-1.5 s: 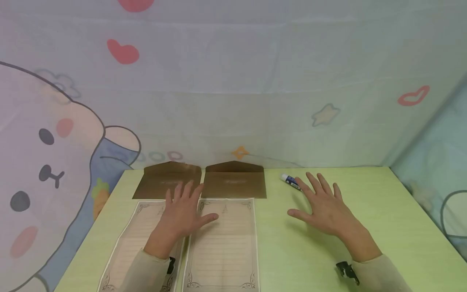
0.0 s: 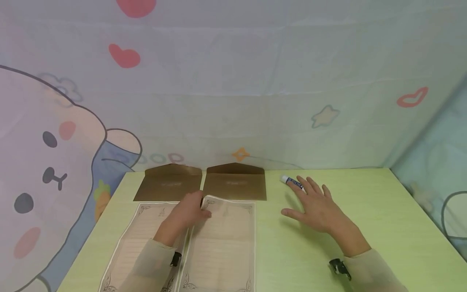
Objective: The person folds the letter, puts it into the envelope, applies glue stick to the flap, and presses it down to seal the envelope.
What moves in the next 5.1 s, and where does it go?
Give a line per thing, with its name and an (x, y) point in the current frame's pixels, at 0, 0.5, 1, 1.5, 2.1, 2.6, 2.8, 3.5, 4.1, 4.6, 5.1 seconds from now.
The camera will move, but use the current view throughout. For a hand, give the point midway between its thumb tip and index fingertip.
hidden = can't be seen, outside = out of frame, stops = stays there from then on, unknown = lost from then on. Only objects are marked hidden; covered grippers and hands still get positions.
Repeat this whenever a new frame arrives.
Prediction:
cream letter paper with ornate border: (220, 243) (236, 230) (252, 217) (256, 204) (252, 195) (252, 203) (255, 210) (255, 197) (258, 214) (257, 215) (266, 206)
left hand: (208, 205) (212, 191) (223, 183) (228, 184) (229, 189) (226, 192) (226, 195) (245, 198) (249, 204) (251, 203) (243, 202)
right hand: (280, 192) (275, 190) (271, 194) (277, 188) (273, 181) (277, 185) (277, 184) (246, 211) (253, 195) (254, 200) (268, 192)

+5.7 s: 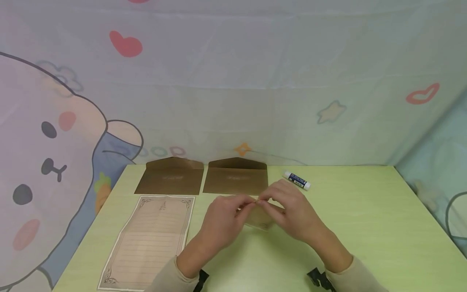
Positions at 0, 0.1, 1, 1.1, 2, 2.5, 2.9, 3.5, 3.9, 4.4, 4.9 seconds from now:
cream letter paper with ornate border: (259, 216) (259, 214) (257, 201) (258, 203) (244, 193) (255, 194) (274, 185) (283, 187) (287, 184) stops
gold-brown envelope: (236, 177) (236, 177) (236, 177) (236, 177) (236, 177) (236, 177) (236, 177) (238, 178) (242, 187) (250, 211) (253, 217)
left hand: (253, 201) (251, 199) (235, 195) (237, 199) (236, 191) (238, 191) (224, 179) (228, 186) (227, 194) (230, 206) (227, 207)
right hand: (255, 199) (257, 198) (274, 185) (272, 187) (264, 181) (264, 189) (281, 181) (290, 183) (294, 181) stops

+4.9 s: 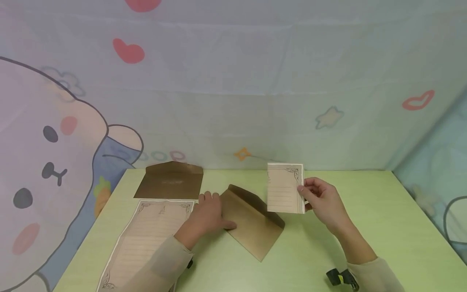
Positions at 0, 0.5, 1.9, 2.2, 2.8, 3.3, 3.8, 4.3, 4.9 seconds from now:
cream letter paper with ornate border: (285, 188) (285, 189) (277, 185) (271, 199) (269, 200) (268, 201) (272, 199) hidden hidden
gold-brown envelope: (250, 221) (247, 218) (247, 203) (248, 204) (251, 205) (254, 205) (258, 200) stops
left hand: (226, 211) (222, 204) (226, 182) (225, 181) (229, 183) (231, 183) (234, 185) (237, 186) (237, 190)
right hand: (292, 185) (292, 184) (285, 185) (278, 194) (270, 195) (269, 198) (268, 196) stops

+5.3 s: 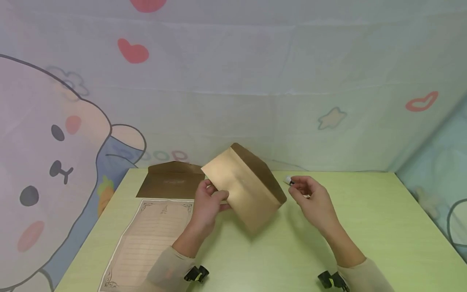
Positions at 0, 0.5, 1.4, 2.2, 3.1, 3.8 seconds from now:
gold-brown envelope: (244, 189) (244, 187) (257, 201) (261, 217) stops
left hand: (223, 185) (229, 188) (222, 196) (225, 213) (225, 191) (225, 188)
right hand: (284, 182) (270, 201) (287, 198) (289, 213) (295, 196) (291, 179)

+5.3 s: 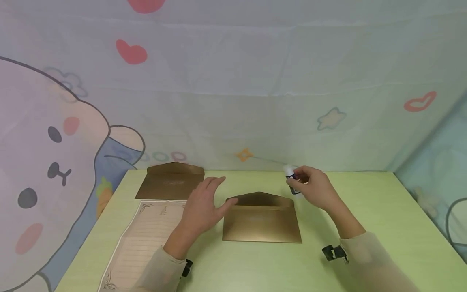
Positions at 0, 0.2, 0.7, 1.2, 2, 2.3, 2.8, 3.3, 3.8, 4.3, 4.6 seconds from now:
blue and white glue stick: (293, 181) (283, 189) (259, 202) (254, 201) (254, 201) (254, 201) (252, 200) (253, 202) (253, 202) (251, 200) (248, 197)
translucent white glue stick cap: (289, 170) (283, 175) (270, 195) (266, 197) (265, 200) (265, 200) (264, 199) (265, 200) (266, 200) (273, 196) (282, 191)
left hand: (229, 187) (238, 189) (256, 199) (253, 199) (250, 200) (250, 200) (248, 199) (249, 199) (248, 200) (247, 200) (244, 197)
right hand: (284, 177) (277, 183) (260, 198) (260, 195) (261, 197) (261, 197) (261, 196) (263, 196) (263, 196) (267, 193) (277, 189)

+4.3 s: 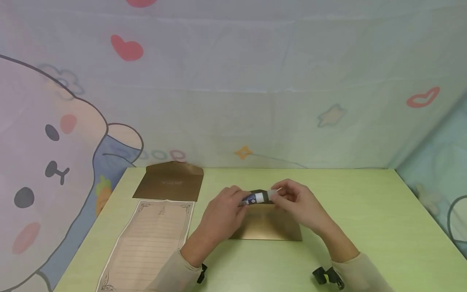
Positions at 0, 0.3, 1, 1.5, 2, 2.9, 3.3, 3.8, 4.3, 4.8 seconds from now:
blue and white glue stick: (251, 199) (248, 196) (240, 189) (238, 190) (239, 190) stops
translucent white glue stick cap: (273, 195) (282, 189) (323, 190) (335, 196) stops
left hand: (247, 198) (244, 195) (240, 188) (237, 187) (236, 187) (238, 187) stops
right hand: (267, 192) (277, 187) (312, 187) (326, 193) (302, 184) (250, 198) stops

